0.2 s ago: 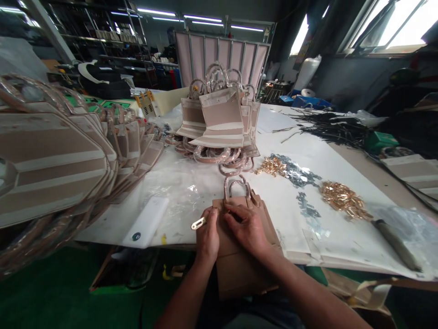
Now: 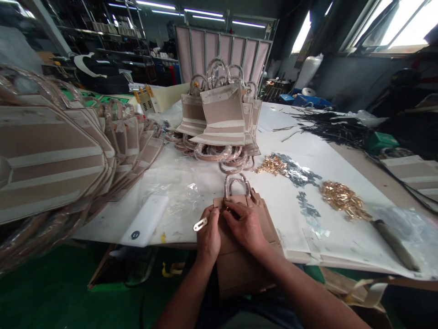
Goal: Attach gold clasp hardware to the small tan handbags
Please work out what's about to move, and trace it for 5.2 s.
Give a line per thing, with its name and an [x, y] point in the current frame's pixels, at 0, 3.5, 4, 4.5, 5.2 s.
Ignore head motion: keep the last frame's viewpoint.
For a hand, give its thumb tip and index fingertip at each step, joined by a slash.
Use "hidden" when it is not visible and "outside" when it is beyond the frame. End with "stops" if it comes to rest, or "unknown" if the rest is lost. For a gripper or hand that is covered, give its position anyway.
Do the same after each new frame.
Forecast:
small tan handbag: [244, 252] [245, 243] [248, 251] [250, 248] [245, 244]
small gold clasp piece: hidden [243, 229] [236, 227] [240, 223] [257, 197]
left hand: [215, 209]/[219, 209] [235, 211]/[239, 204] [239, 197]/[242, 192] [248, 196]/[248, 201] [242, 202]/[239, 195]
right hand: [226, 212]/[222, 205] [244, 226]/[239, 234] [238, 236]/[230, 232] [241, 229]/[232, 229] [259, 199]/[253, 201]

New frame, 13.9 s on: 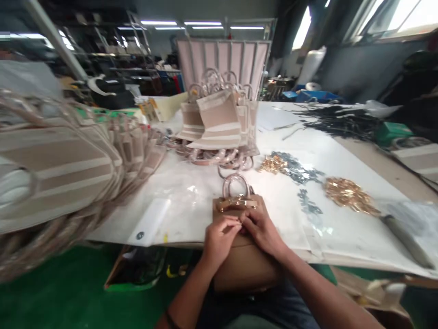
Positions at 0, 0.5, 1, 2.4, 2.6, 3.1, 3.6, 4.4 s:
small tan handbag: [244, 247] [249, 245] [245, 243] [242, 237] stops
small gold clasp piece: [241, 222] [242, 219] [242, 217] hidden [251, 202] stops
left hand: [241, 225]/[243, 226] [242, 222]/[239, 219] [229, 212]/[217, 197] [227, 200]/[232, 197] stops
right hand: [243, 216]/[246, 227] [243, 221]/[241, 218] [244, 220]/[244, 220] [242, 204]/[236, 198] [242, 202]/[236, 195] [245, 202]/[238, 192] [242, 202]/[235, 191] [243, 202]/[241, 204]

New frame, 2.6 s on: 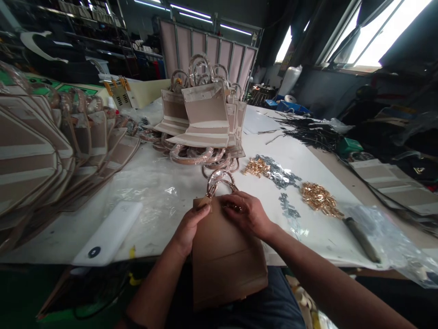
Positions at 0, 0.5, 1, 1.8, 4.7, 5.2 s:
small tan handbag: [226, 249] [226, 248] [225, 248] [225, 249] [209, 235] [211, 234]
left hand: [211, 206]/[216, 203] [211, 207]/[216, 203] [211, 206]/[216, 202] [211, 206]/[216, 204] [209, 230]/[212, 215] [210, 229]/[212, 220]
right hand: [227, 208]/[221, 201] [230, 208]/[223, 196] [227, 208]/[219, 196] [228, 208]/[225, 210] unknown

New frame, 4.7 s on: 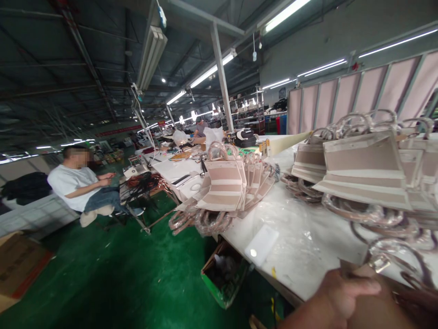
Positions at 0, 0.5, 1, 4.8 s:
small tan handbag: [383, 306] [388, 305] outside outside
beige striped tote bag panel: [363, 172] [363, 172] [363, 172] [375, 156]
left hand: [388, 297]/[384, 283] [395, 297]/[390, 287] [425, 296]/[404, 287] unknown

